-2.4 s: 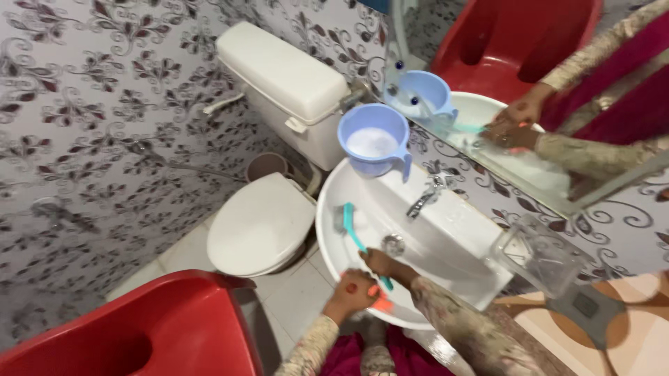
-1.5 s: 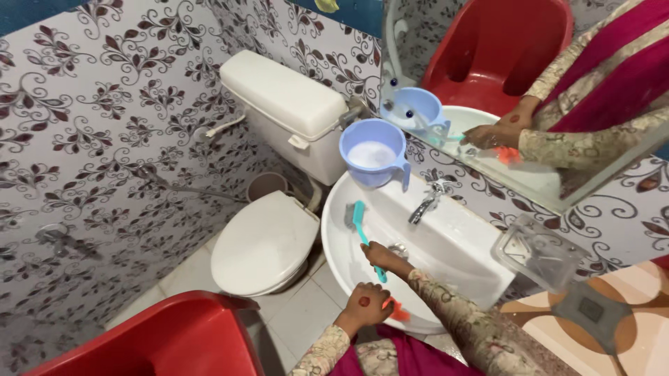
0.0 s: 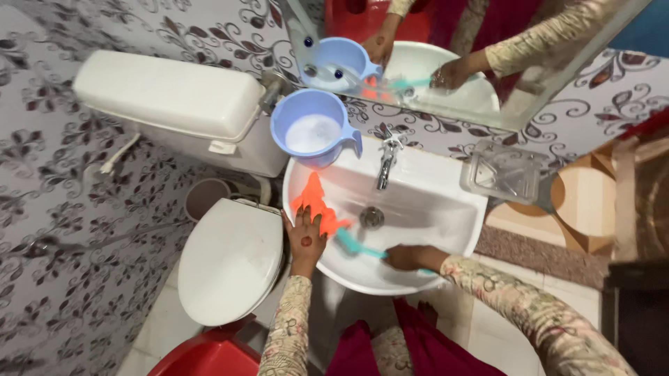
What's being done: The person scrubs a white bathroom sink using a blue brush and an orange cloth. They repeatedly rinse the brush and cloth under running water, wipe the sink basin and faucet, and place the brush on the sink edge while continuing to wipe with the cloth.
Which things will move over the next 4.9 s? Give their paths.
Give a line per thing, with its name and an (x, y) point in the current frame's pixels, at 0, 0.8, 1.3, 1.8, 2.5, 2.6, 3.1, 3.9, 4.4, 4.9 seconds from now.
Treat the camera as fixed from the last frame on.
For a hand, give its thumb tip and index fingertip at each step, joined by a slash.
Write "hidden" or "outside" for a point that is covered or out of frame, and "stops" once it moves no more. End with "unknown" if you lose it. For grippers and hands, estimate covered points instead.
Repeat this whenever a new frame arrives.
turquoise scrub brush: (383, 256) (423, 274) (486, 233) (390, 233) (442, 247) (448, 238) (432, 196) (459, 236) (425, 203) (432, 206)
orange cloth: (317, 207) (337, 217) (341, 220) (343, 215) (355, 224) (359, 229) (370, 245) stops
left hand: (325, 234)/(318, 216) (324, 237)/(324, 223) (328, 230)/(326, 220) (353, 237)/(351, 225) (391, 269)/(385, 244) (395, 276)/(389, 258) (375, 265)/(367, 263) (375, 269)/(367, 265) (394, 258)/(384, 228) (434, 204)/(444, 178)
right hand: (386, 261)/(391, 262) (427, 279)/(439, 278) (504, 244)/(513, 240) (396, 232)/(397, 231) (451, 270)/(444, 236) (453, 255)/(446, 226) (427, 212)/(424, 181) (448, 259)/(451, 227) (441, 197)/(420, 197) (440, 203)/(419, 201)

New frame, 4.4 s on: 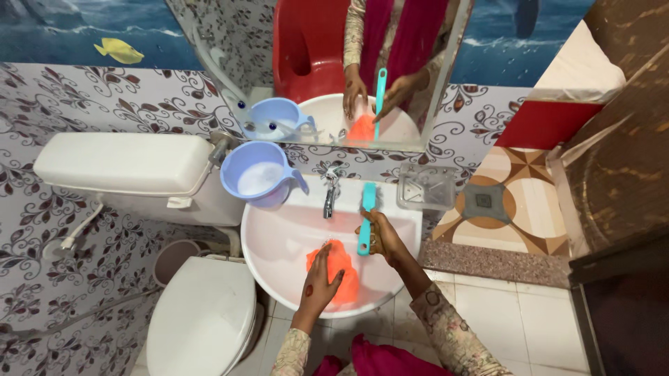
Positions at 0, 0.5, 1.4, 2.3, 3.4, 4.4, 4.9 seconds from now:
turquoise scrub brush: (366, 219) (367, 219) (375, 218) (389, 230) (420, 242) (400, 309) (301, 330)
left hand: (343, 272)/(330, 246) (368, 217)/(371, 193) (376, 221)/(382, 217) (406, 234)/(408, 228) (422, 242)/(421, 239) (410, 303)/(412, 299) (316, 327)/(320, 325)
right hand: (376, 211)/(363, 215) (372, 215)/(359, 217) (343, 228)/(348, 226) (359, 247)/(363, 245) (418, 261)/(418, 257) (383, 348)/(389, 343) (265, 370)/(267, 362)

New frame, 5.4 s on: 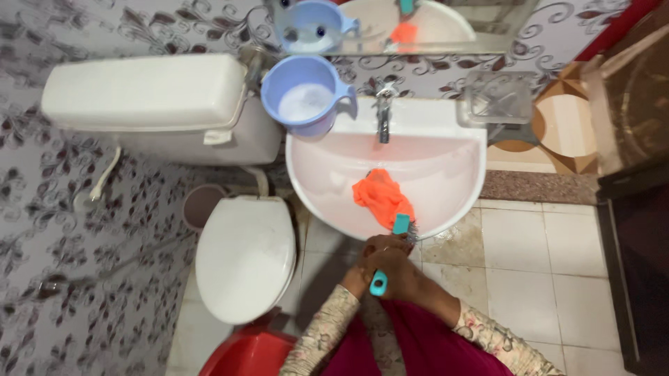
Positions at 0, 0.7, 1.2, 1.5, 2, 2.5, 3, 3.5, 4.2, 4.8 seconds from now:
turquoise scrub brush: (391, 254) (373, 252) (344, 185) (345, 181) (345, 183) (386, 202) (489, 208) (417, 216) (387, 193) (368, 190)
orange cloth: (383, 198) (383, 198) (383, 198) (383, 198) (383, 198) (383, 198) (416, 196) (356, 188) (335, 162) (331, 152)
left hand: (390, 260)/(397, 255) (373, 246)/(377, 236) (338, 187)/(337, 177) (314, 177)/(303, 161) (314, 178)/(315, 165) (340, 189)/(342, 176) (428, 230)/(425, 221) (345, 191)/(343, 182) (331, 179)/(330, 172) (345, 187)/(337, 183)
right hand: (367, 281)/(369, 277) (365, 275)/(363, 264) (341, 190)/(333, 180) (351, 188)/(345, 191) (352, 185)/(348, 192) (391, 207)/(388, 209) (496, 211)/(488, 219) (420, 230)/(411, 219) (384, 206)/(381, 200) (368, 221)/(362, 201)

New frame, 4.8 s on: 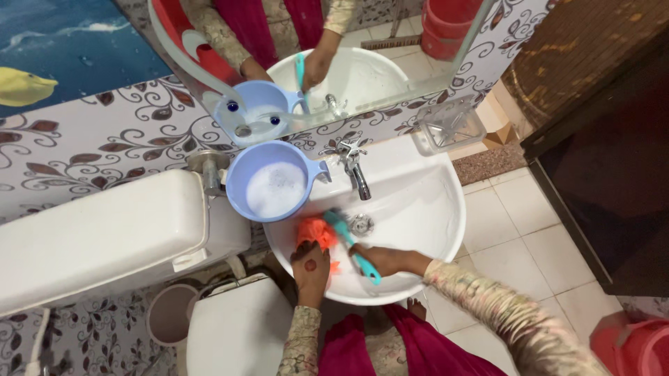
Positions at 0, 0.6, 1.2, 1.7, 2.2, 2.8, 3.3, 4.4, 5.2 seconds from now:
turquoise scrub brush: (352, 247) (445, 184) (394, 216) (341, 250) (446, 198) (459, 194) (440, 203) (458, 198) (446, 185)
orange cloth: (317, 236) (336, 263) (352, 264) (381, 217) stops
left hand: (327, 252)/(316, 250) (325, 256)/(323, 248) (340, 260)/(340, 256) (330, 255)/(322, 241) (335, 258)/(326, 249) (336, 260)/(326, 250) (340, 261)/(329, 256) (353, 252)/(343, 242) (360, 254)/(350, 241)
right hand: (367, 280)/(350, 259) (441, 184)/(441, 186) (390, 230)/(389, 221) (357, 252)/(356, 253) (445, 199)/(449, 206) (458, 197)/(459, 201) (449, 203)/(449, 211) (464, 209)/(456, 201) (451, 197)/(445, 185)

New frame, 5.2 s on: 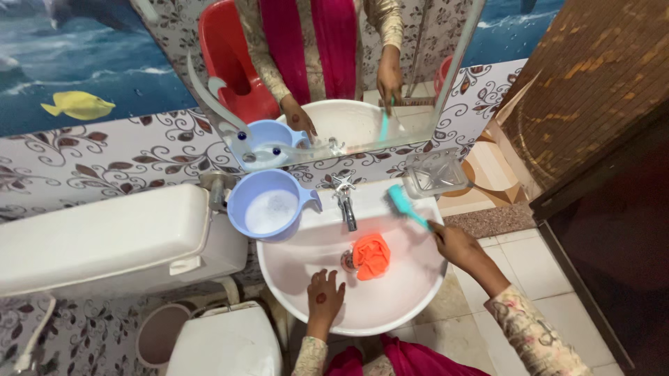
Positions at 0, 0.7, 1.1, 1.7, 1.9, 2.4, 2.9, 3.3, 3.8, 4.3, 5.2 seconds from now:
turquoise scrub brush: (426, 225) (370, 218) (463, 218) (472, 253) (471, 225) (457, 225) (283, 181) (340, 161) (387, 200) (393, 213) (392, 221)
left hand: (343, 285)/(334, 272) (351, 290)/(344, 276) (348, 286)/(342, 272) (430, 272)/(428, 248) (464, 263)/(463, 231) (396, 284)/(397, 273) (298, 281)/(294, 268) (280, 284)/(278, 271) (345, 268)/(342, 251) (347, 254)/(343, 244) (360, 286)/(352, 278)
right hand: (430, 236)/(425, 225) (416, 220)/(416, 217) (473, 230)/(466, 214) (493, 263)/(475, 241) (489, 243)/(476, 223) (474, 243)/(464, 224) (288, 179)/(289, 180) (357, 172)/(346, 160) (406, 212)/(384, 197) (409, 216)/(383, 205) (399, 225)/(392, 211)

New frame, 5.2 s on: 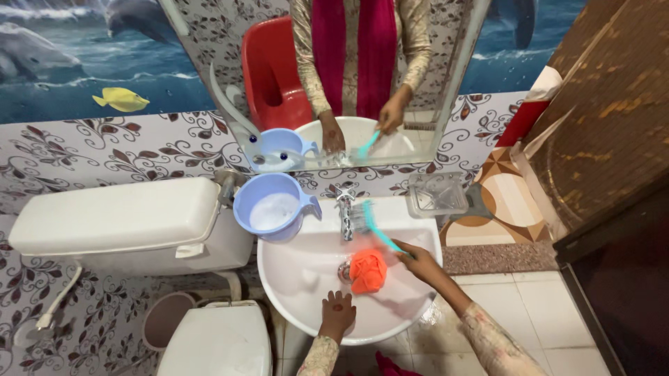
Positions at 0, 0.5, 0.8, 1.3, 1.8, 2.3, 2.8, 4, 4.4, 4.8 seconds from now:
turquoise scrub brush: (391, 244) (368, 249) (403, 242) (394, 230) (406, 244) (413, 205) (419, 204) (384, 224) (391, 224) (417, 241)
left hand: (355, 307)/(349, 297) (356, 314)/(350, 304) (356, 315)/(350, 304) (356, 314)/(350, 305) (354, 306)/(349, 297) (351, 308)/(345, 300) (354, 311)/(348, 304) (355, 305)/(356, 294) (356, 303)/(357, 292) (345, 288)/(348, 278)
right hand: (397, 250)/(393, 235) (381, 263)/(377, 250) (411, 249)/(405, 236) (406, 245)/(396, 221) (414, 261)/(408, 241) (416, 217)/(412, 203) (422, 212)/(418, 200) (388, 229)/(384, 216) (397, 228)/(396, 221) (420, 243)/(423, 251)

